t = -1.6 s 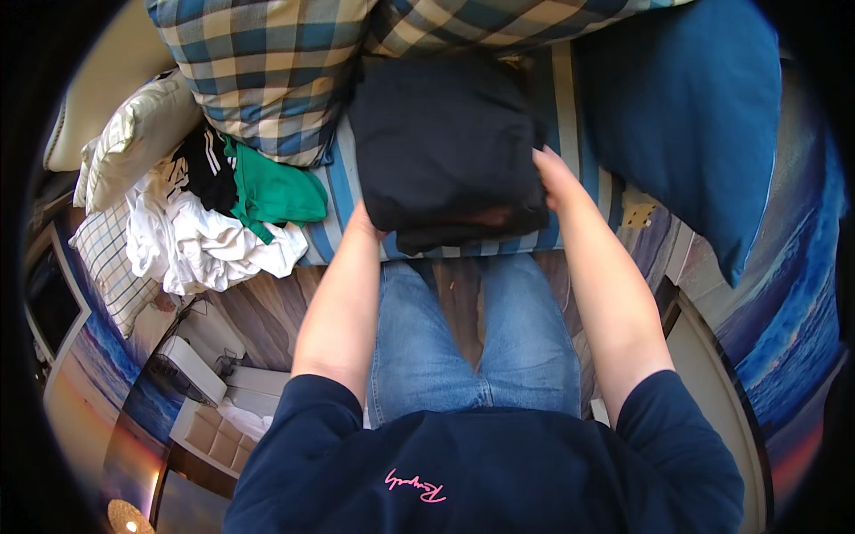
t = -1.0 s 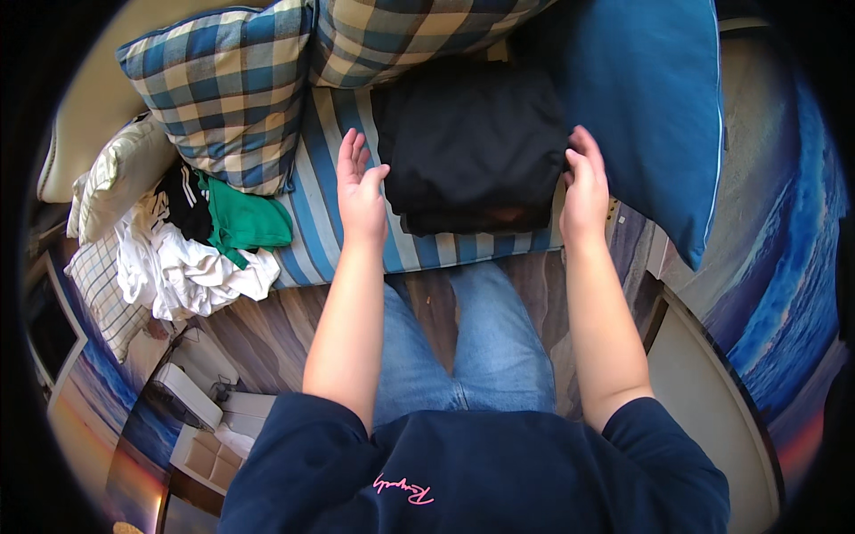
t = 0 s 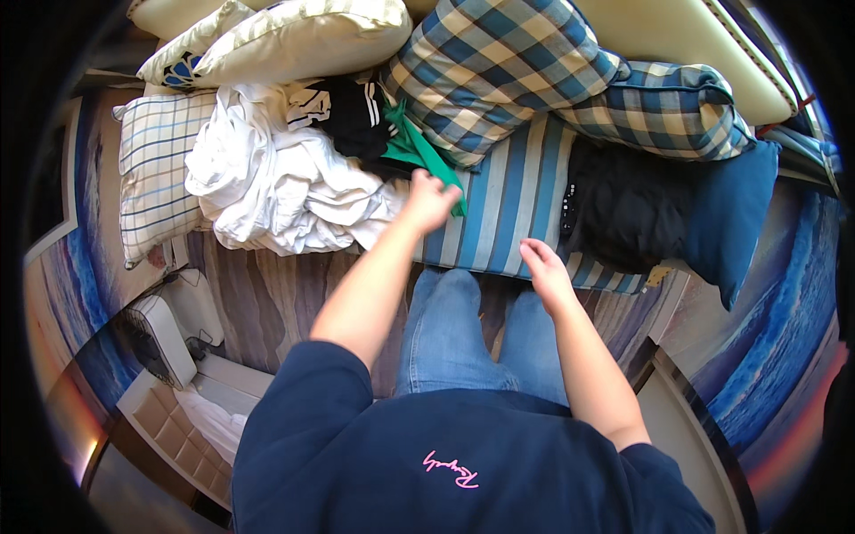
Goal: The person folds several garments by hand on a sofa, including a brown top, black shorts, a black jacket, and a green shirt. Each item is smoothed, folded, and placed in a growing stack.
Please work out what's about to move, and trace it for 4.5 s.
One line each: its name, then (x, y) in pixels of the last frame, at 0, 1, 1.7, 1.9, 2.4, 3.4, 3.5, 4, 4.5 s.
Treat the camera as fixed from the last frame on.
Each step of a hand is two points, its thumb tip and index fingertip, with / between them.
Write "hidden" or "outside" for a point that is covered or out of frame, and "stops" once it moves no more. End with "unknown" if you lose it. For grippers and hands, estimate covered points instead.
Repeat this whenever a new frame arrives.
green garment: (422, 154) (729, 315) (801, 312) (801, 303) (807, 317) (772, 291) (789, 279) (832, 295) (745, 251)
left hand: (458, 192)/(443, 189) (676, 227)/(685, 232) (743, 262)/(740, 250) (760, 208)/(746, 201) (817, 257)/(819, 269) (760, 284)/(757, 272) (784, 244)/(787, 250) (827, 244)/(829, 241) (714, 235)/(704, 240)
right hand: (526, 245)/(526, 238) (760, 317)/(767, 284) (811, 360)/(831, 318) (814, 362)/(832, 323) (768, 357)/(769, 335) (791, 285)/(787, 273) (806, 278)/(803, 268) (831, 318)/(832, 290) (734, 295)/(730, 280)

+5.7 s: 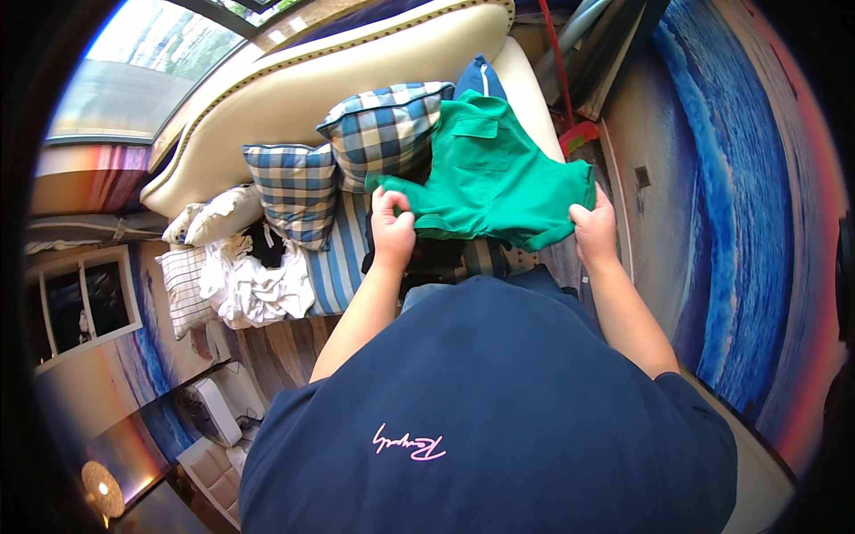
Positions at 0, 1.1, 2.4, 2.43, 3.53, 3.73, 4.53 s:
green garment: (488, 180) (477, 177) (461, 224) (458, 221) (455, 173) (467, 202) (382, 246)
left hand: (410, 217)/(406, 208) (462, 164)/(451, 154) (433, 178)/(450, 179) (431, 176)/(448, 177) (364, 169)/(370, 164) (363, 191)/(372, 177) (350, 159)/(365, 137)
right hand: (566, 206)/(566, 176) (495, 264)/(475, 254) (497, 273)/(485, 267) (494, 273)/(483, 268) (560, 181)/(554, 170) (581, 196)/(573, 185) (406, 374)/(381, 387)

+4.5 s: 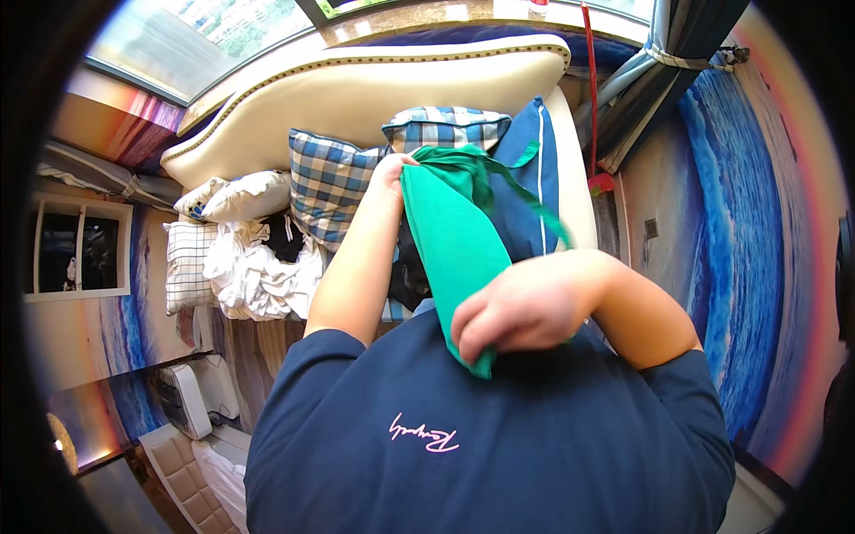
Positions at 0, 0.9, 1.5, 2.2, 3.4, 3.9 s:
green garment: (458, 240) (412, 244) (431, 218) (439, 234) (496, 221) (480, 251)
left hand: (419, 161)/(433, 145) (414, 204)/(448, 162) (416, 238)/(404, 189) (406, 236)/(418, 212) (465, 232)/(449, 190) (439, 238)/(463, 234)
right hand: (503, 347)/(477, 358) (434, 206)/(425, 192) (456, 192)/(453, 183) (457, 190)/(452, 184) (529, 252)/(524, 219) (518, 270)/(506, 251)

